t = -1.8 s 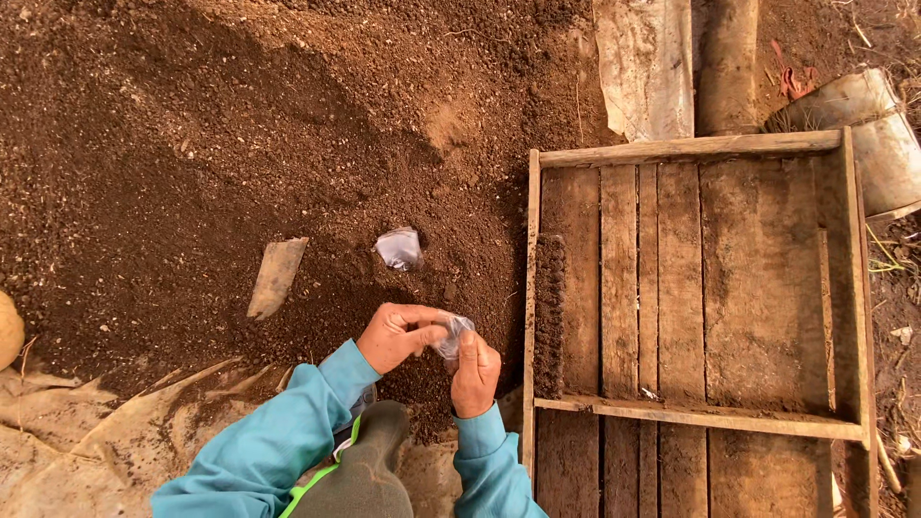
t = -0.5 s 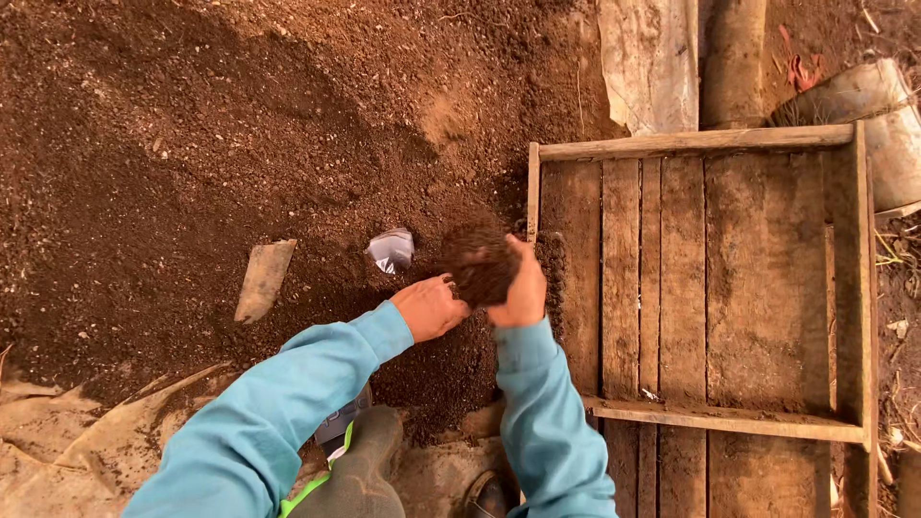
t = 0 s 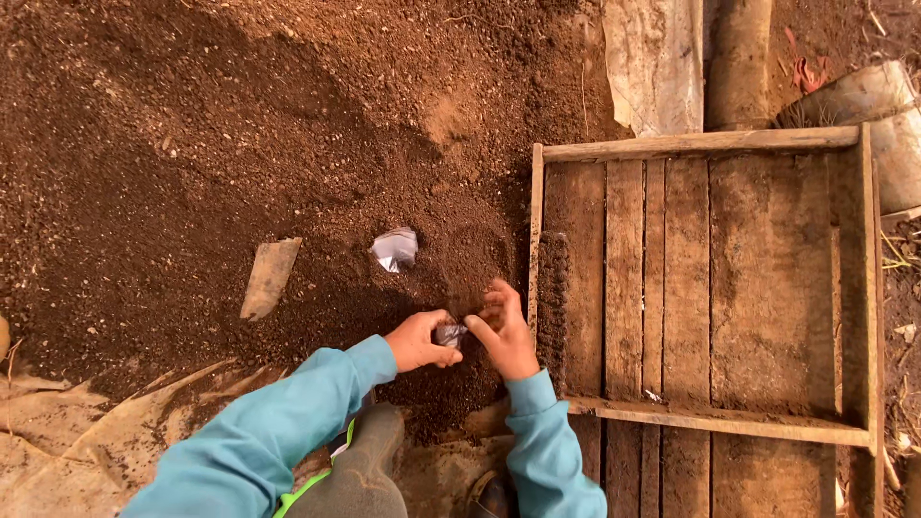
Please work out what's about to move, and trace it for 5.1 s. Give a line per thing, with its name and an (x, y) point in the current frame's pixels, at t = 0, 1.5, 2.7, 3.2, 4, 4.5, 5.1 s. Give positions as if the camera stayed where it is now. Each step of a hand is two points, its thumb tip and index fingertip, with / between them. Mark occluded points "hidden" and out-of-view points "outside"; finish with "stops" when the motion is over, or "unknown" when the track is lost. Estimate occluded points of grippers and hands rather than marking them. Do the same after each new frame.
small clear plastic seedling bag: (450, 335) (451, 317) (553, 231) stops
small clear plastic seedling bag: hidden hidden (454, 310) (459, 310) (465, 311) (446, 322) (486, 296)
left hand: (472, 362)/(463, 334) (454, 312)/(468, 302) (458, 306)/(460, 310) (462, 311)/(452, 310) (464, 328)/(463, 318) (458, 354)/(455, 337) (454, 319)/(461, 267)
right hand: (467, 335)/(473, 306) (445, 340)/(458, 300) (482, 215)/(483, 222) (478, 249)/(461, 247) (468, 330)/(471, 284) (458, 303)/(464, 295) (495, 304)/(489, 283)

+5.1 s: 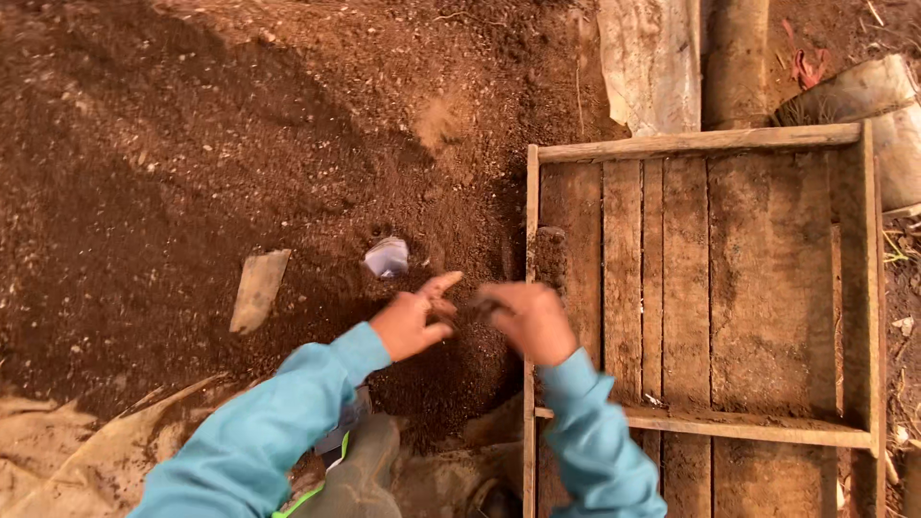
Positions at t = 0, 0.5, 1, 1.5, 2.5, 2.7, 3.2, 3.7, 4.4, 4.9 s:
small clear plastic seedling bag: (478, 307) (513, 266) (546, 228) (546, 228) (546, 228) (546, 228) (546, 228) (546, 228) hidden hidden
small clear plastic seedling bag: hidden hidden (447, 317) hidden hidden hidden (431, 337) (423, 338) (546, 218) (548, 214)
left hand: (446, 330)/(453, 276) (381, 247)/(368, 254) (455, 335)/(454, 331) (465, 325)/(449, 321) (454, 321)/(443, 319) (444, 314)/(433, 315) (439, 362)/(435, 342) (446, 352)/(426, 344) (386, 256)/(378, 252) (436, 295)/(438, 301)
right hand: (488, 313)/(481, 292) (539, 230)/(539, 208) (456, 227)/(451, 229) (481, 263)/(466, 264) (448, 276)/(473, 245) (473, 279)/(461, 265) (421, 357)/(435, 337) (438, 335)/(428, 319) (549, 231)/(542, 210) (443, 219)/(453, 230)

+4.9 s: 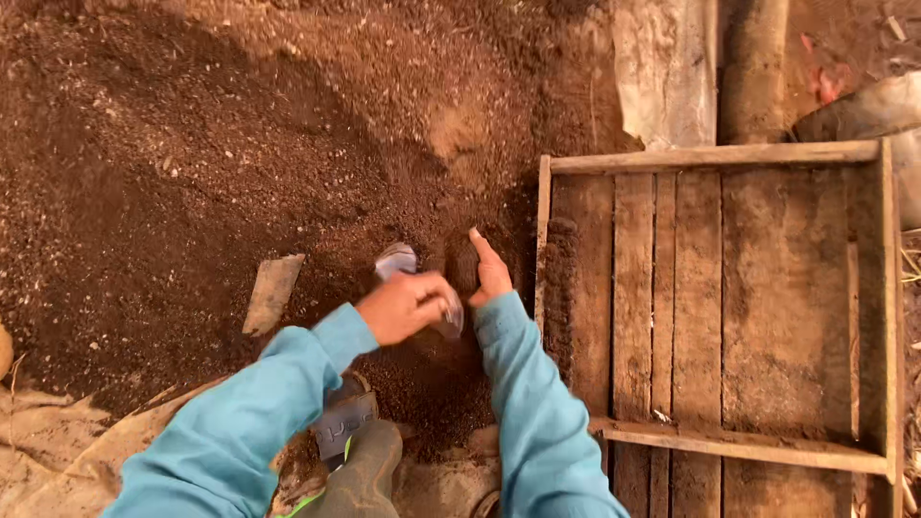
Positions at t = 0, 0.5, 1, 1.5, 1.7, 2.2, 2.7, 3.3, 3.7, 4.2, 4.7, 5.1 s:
small clear plastic seedling bag: (448, 317) (448, 325) (448, 333) (449, 341) (435, 345) (479, 320) (556, 213) (558, 220) stops
left hand: (448, 304)/(449, 310) (472, 340)/(459, 332) (468, 334)/(462, 329) (458, 352)/(457, 344) (448, 374)/(444, 346) (434, 327)/(446, 284) (387, 267)/(380, 273) (460, 347)/(455, 343) (468, 337)/(462, 335) (461, 332)/(453, 331) (448, 376)/(448, 345) (449, 360)/(442, 358)
right hand: (457, 229)/(466, 240) (486, 255)/(475, 255) (462, 242)/(466, 255) (463, 351)/(466, 298) (465, 332)/(474, 297) (476, 327)/(475, 302) (552, 231)/(551, 205) (471, 253)/(457, 263) (499, 256)/(490, 254) (447, 246)/(445, 254) (456, 354)/(461, 302) (447, 337)/(435, 321)

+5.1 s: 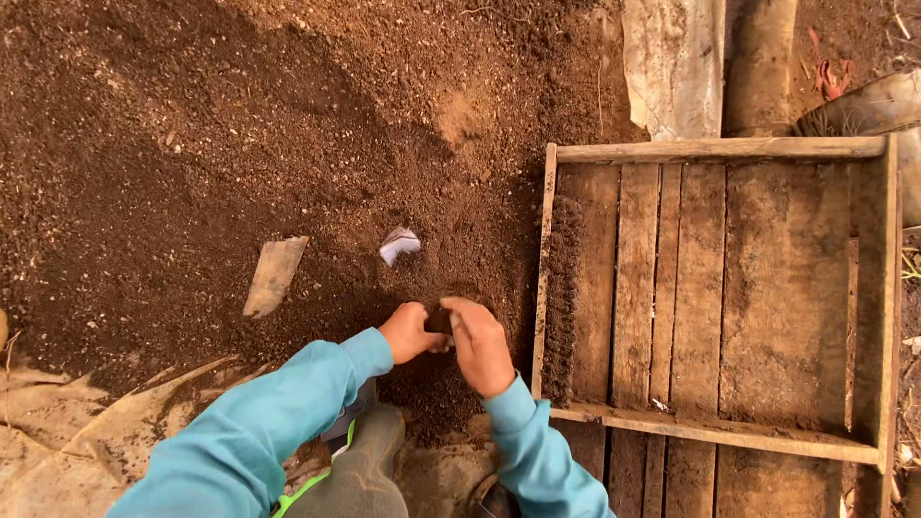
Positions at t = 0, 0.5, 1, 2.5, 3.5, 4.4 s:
small clear plastic seedling bag: (439, 322) (578, 178) (575, 193) stops
small clear plastic seedling bag: hidden hidden hidden (449, 304) hidden (479, 303)
left hand: (454, 343)/(447, 342) (405, 252)/(395, 245) (408, 246)/(403, 248) (444, 300)/(440, 298) (472, 309)/(462, 309) (478, 320)/(461, 321)
right hand: (455, 320)/(443, 304) (578, 192)/(574, 175) (472, 226)/(476, 198) (516, 313)/(525, 295) (514, 242)/(498, 271) (481, 325)/(485, 278)

